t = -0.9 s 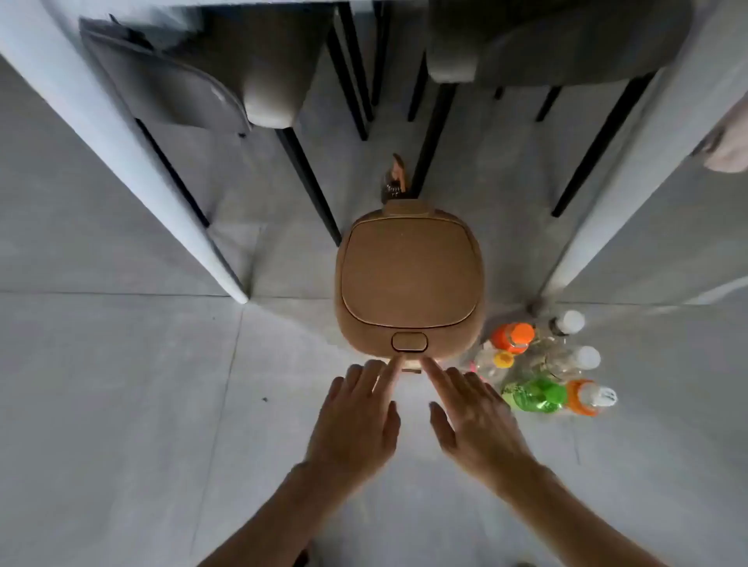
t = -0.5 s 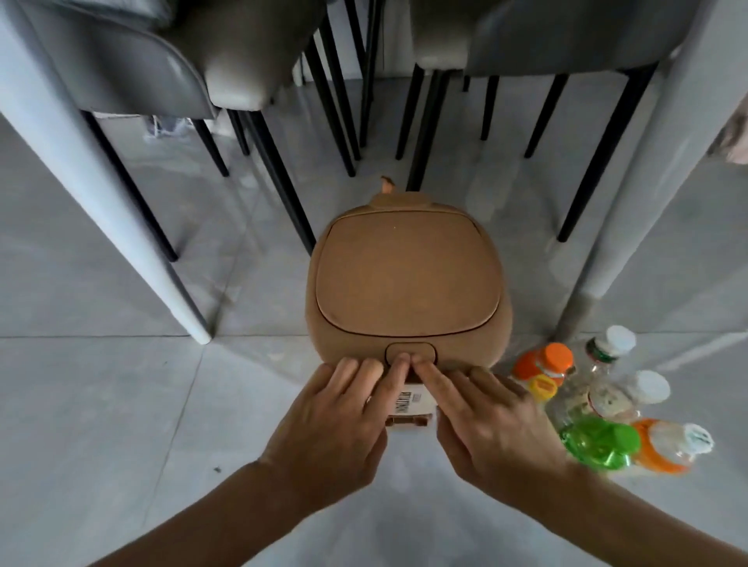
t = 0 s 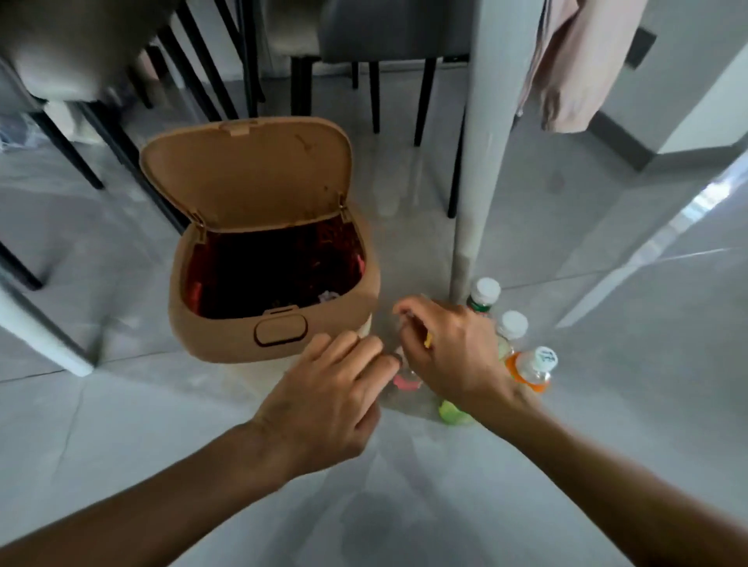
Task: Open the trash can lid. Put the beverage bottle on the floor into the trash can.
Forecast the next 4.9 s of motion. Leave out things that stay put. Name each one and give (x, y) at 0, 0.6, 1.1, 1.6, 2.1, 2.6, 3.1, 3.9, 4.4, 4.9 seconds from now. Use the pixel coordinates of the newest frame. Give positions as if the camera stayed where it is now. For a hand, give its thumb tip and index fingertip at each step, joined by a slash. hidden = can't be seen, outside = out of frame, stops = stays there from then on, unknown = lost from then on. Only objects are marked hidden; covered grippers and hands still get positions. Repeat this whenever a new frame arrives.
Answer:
clear bottle with yellow cap and red label: (408, 372) (437, 373) (238, 102) (258, 276) (264, 288) (256, 259) stops
green bottle: (453, 412) (478, 372) (374, 102) (319, 245) (321, 266) (328, 237) stops
orange-capped bottle with orange and white label: (434, 334) (434, 334) (434, 334) (434, 334) (434, 334) (434, 334) (395, 297) (251, 159) (243, 289) (251, 292)
orange bottle with white cap: (527, 373) (527, 373) (527, 373) (527, 373) (527, 373) (527, 373) (522, 385) (359, 169) (331, 267) (341, 279)
left hand: (371, 393)/(383, 362) (465, 337)/(472, 307) outside (274, 265)/(268, 243) (262, 254)/(262, 241) (410, 243)/(419, 226) (449, 337)/(463, 324) (247, 59)/(237, 45) (233, 273)/(236, 265) (360, 215)/(365, 208)
right hand: (406, 321)/(401, 313) (479, 344)/(476, 322) (419, 34)/outside (321, 247)/(307, 224) (331, 235)/(322, 236) (431, 254)/(419, 249) (536, 367)/(529, 348) (367, 90)/(391, 96) (323, 250)/(325, 228) (386, 239)/(380, 235)

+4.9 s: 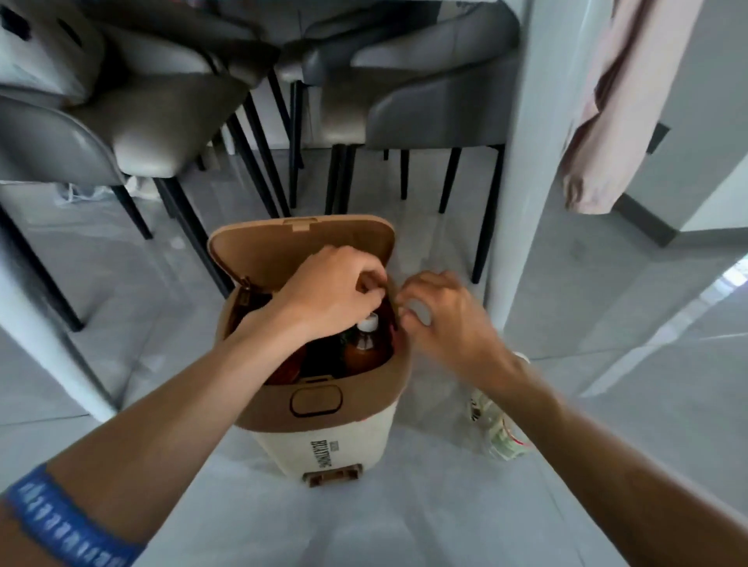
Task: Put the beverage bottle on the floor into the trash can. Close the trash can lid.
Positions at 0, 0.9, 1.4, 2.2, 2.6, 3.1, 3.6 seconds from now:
brown trash can lid: (294, 247) (294, 247) (294, 247) (294, 247) (294, 247) (294, 247) (291, 283)
clear bottle with white cap and green neck band: (479, 406) (484, 397) (383, 210) (276, 371) (260, 380) stops
clear bottle with white cap and pale red-striped label: (506, 433) (513, 425) (462, 265) (311, 289) (307, 340) (296, 345) (296, 345)
left hand: (383, 292)/(387, 284) (510, 389)/(506, 362) (407, 110)/(404, 90) (295, 372)/(302, 357) (275, 342)/(278, 337) (198, 271)/(189, 283) (227, 349)/(225, 297)
right hand: (406, 314)/(400, 309) (517, 397)/(525, 371) (474, 195)/(515, 160) (316, 255)/(347, 220) (315, 322)/(317, 298) (352, 290)/(352, 279) (329, 325)/(345, 280)

